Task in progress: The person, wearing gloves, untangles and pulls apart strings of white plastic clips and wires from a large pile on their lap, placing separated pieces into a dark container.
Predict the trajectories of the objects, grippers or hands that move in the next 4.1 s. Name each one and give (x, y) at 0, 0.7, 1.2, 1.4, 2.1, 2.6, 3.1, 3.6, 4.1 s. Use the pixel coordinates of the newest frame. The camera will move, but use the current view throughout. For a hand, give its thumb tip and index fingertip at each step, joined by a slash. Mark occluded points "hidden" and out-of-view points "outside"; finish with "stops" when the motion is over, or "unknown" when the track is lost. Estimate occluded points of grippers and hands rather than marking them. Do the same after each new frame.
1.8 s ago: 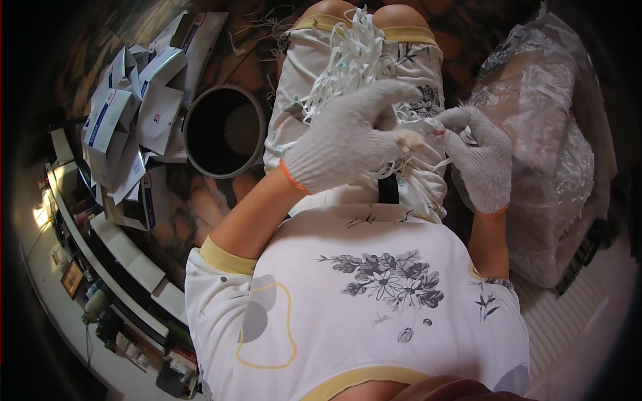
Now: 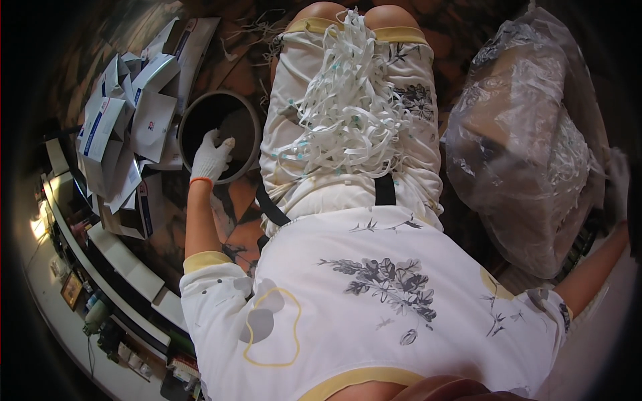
white plastic strip: hidden hidden (421, 107) (460, 111) (379, 173) (446, 162) (462, 141) hidden hidden
left hand: (231, 141)/(222, 135) (266, 81)/(262, 75) (377, 96)/(372, 56) (440, 134)/(449, 99) (404, 138)/(406, 153) (395, 216)/(402, 192) (400, 154)/(405, 169) (383, 131)/(383, 152) (372, 116)/(378, 118)
right hand: (619, 163)/(619, 156) (411, 116)/(397, 98) (442, 116)/(449, 107) (470, 111)/(475, 105) (400, 161)/(387, 123) (540, 94)/(539, 132) (590, 115)/(579, 150) (507, 113)/(499, 96) (420, 112)/(415, 106)

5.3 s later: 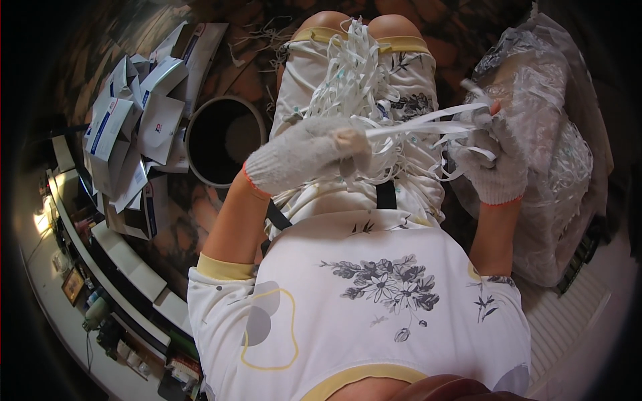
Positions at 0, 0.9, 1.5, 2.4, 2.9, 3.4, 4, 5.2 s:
bunch of white plastic strips: (431, 122) (431, 110) (396, 174) (467, 122) (510, 143) (618, 183) hidden hidden
left hand: (360, 146)/(361, 162) (427, 161)/(431, 146) (399, 149)/(403, 150) (366, 151)/(370, 169) (384, 112)/(402, 124) (263, 88)/(281, 82) (251, 116)/(243, 113) (282, 161)/(284, 149)
right hand: (500, 120)/(491, 105) (446, 120)/(436, 116) (406, 151)/(391, 120) (592, 116)/(585, 139) unknown

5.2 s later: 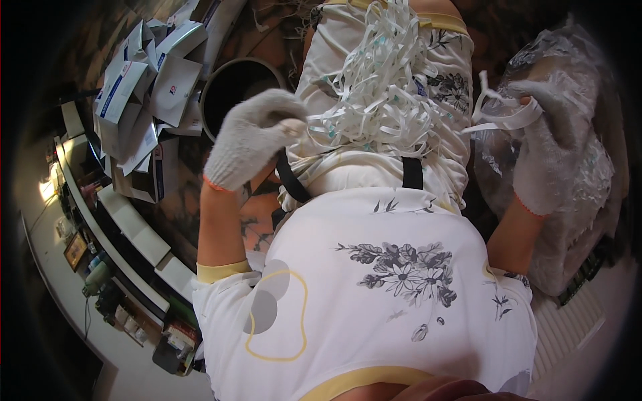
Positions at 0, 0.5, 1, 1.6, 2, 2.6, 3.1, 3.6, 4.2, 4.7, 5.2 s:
white plastic strip: (504, 117) (491, 127) (470, 128) hidden hidden hidden hidden hidden hidden hidden hidden
white plastic strip: hidden hidden hidden hidden hidden (487, 125) (504, 128) hidden hidden hidden hidden
white plastic strip: hidden hidden hidden hidden hidden hidden hidden hidden (488, 113) (518, 131) hidden
left hand: (303, 126)/(306, 114) (451, 118)/(473, 76) (403, 143)/(402, 138) (245, 115)/(257, 125) (374, 88)/(381, 100) (443, 132)/(443, 122) (364, 120)/(358, 140) (346, 102)/(360, 109) (445, 129)/(455, 111) (399, 149)/(395, 144) (269, 85)/(280, 90)
right hand: (525, 105)/(520, 88) (489, 106)/(479, 97) (561, 87)/(536, 63) (579, 138)/(583, 127) (427, 80)/(434, 67) (516, 99)/(510, 92) (596, 144)/(606, 133) (444, 88)/(445, 72) (511, 102)/(511, 96) (617, 138)/(613, 125) unknown

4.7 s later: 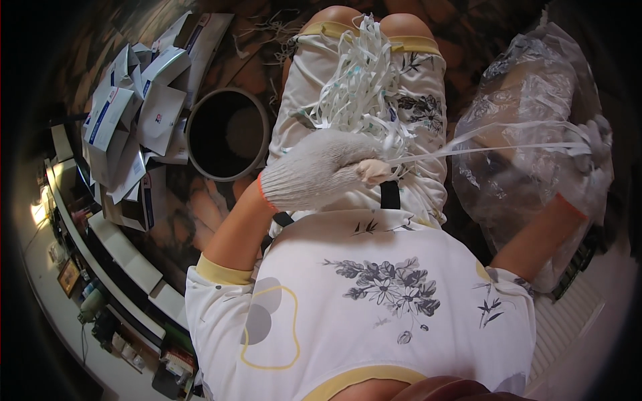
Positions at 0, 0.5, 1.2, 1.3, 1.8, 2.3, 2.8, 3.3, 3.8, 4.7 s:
white plastic strip: hidden hidden hidden hidden (415, 126) (492, 133) (474, 153) (455, 173) (475, 143) hidden
left hand: (377, 176)/(373, 171) (251, 116)/(262, 120) (245, 121)/(238, 116) (250, 115)/(246, 110) (294, 89)/(294, 76) (433, 158)/(435, 156) (404, 157)/(406, 165) (381, 214)/(391, 205) (394, 164)/(394, 175) (355, 115)/(367, 125)

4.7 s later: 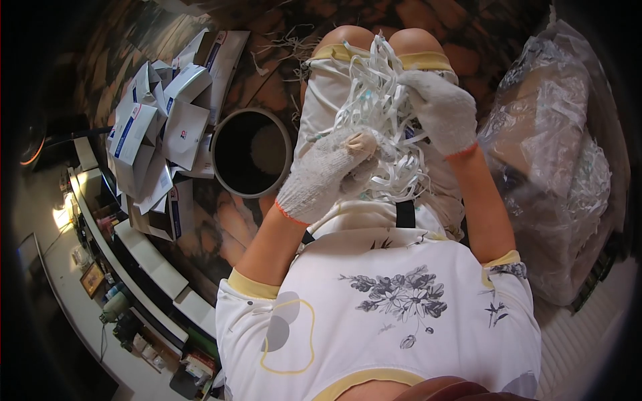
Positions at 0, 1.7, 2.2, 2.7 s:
left hand: (367, 145)/(381, 151) (378, 166)/(379, 170) (258, 137)/(265, 135) (270, 132)/(265, 127)

